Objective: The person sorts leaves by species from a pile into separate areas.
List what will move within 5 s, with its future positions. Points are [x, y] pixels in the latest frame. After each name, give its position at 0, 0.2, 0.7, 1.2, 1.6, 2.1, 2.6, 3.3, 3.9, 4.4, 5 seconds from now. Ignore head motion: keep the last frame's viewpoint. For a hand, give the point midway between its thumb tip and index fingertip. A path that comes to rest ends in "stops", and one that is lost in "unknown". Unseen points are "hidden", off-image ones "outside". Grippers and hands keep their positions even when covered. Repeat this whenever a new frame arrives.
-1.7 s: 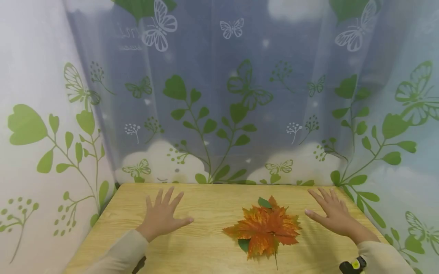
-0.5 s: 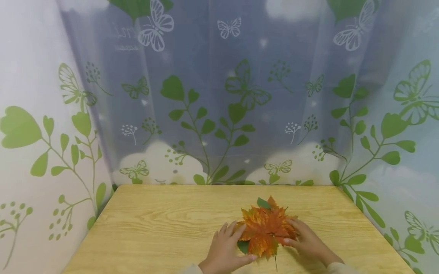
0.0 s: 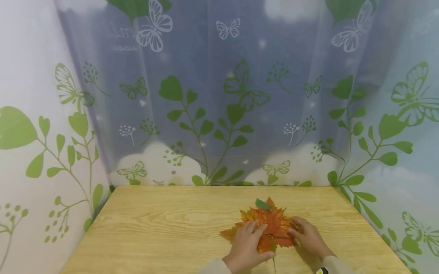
left hand: [269, 233] [273, 232] [272, 237] [264, 240] [259, 238] [258, 239] [257, 240] [246, 239] [239, 229] [244, 232] [249, 221]

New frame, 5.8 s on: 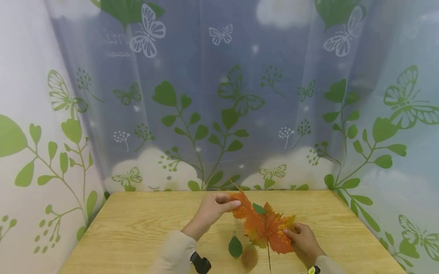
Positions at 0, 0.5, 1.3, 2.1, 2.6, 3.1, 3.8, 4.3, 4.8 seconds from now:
orange maple leaf: [244, 209] [190, 224] [185, 226] [188, 222] stops
orange maple leaf: [271, 229] [269, 228] [269, 228] [268, 228] [265, 231] [268, 227] [269, 228] [271, 225] [277, 217]
left hand: [238, 198] [178, 208] [168, 218] stops
right hand: [283, 227] [282, 227] [283, 227] [283, 222] [280, 233] [280, 231] [282, 237] [281, 228] [282, 215]

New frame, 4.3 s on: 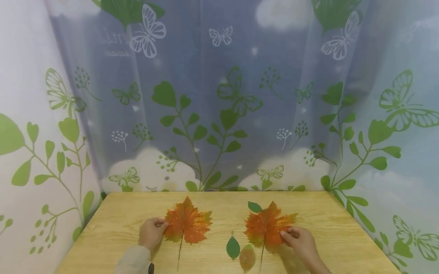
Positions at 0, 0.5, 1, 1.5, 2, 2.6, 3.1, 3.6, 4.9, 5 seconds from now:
orange maple leaf: [269, 225] [275, 217] [272, 211] [240, 193] [216, 216] [218, 219] [216, 213] [211, 211] [202, 222] [201, 221]
right hand: [279, 229] [280, 216] [274, 203] [243, 187] [229, 219] [232, 221] [230, 215] [220, 212] [219, 226] [216, 226]

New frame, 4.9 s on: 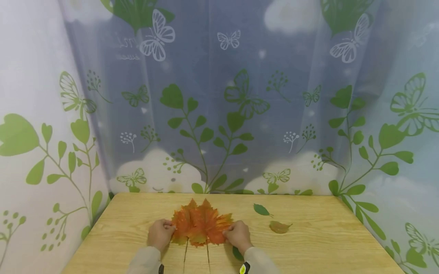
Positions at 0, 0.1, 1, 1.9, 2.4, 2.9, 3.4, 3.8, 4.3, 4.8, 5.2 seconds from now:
orange maple leaf: [208, 224] [206, 224] [201, 216] [212, 221] stops
right hand: [224, 229] [222, 228] [206, 204] [227, 227] [228, 230] [228, 231] [227, 231] [228, 223] [260, 201] [272, 208] [269, 210]

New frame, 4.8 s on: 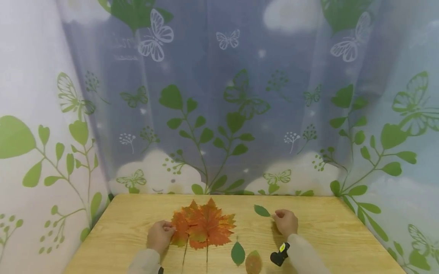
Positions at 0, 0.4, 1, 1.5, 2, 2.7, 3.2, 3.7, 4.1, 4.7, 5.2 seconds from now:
left hand: [177, 223] [176, 223] [176, 222] [180, 218] [228, 232] [237, 244] stops

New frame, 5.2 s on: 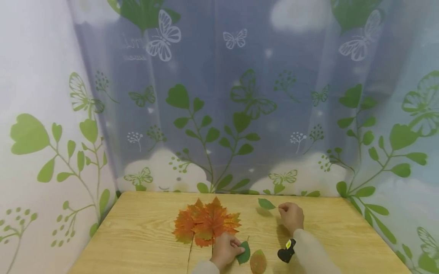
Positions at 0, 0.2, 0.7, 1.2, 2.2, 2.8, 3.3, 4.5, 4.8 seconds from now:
small green leaf: [266, 204] [267, 198] [275, 191] [284, 209] [291, 260] [291, 256] stops
small green leaf: [244, 253] [244, 252] [243, 253] [243, 252] [244, 252] [241, 250] [244, 237] [302, 272] [298, 271]
left hand: [242, 243] [243, 243] [243, 243] [243, 243] [243, 242] [240, 237] [240, 228] [292, 267] [290, 267]
right hand: [277, 205] [278, 198] [287, 191] [299, 209] [302, 257] stops

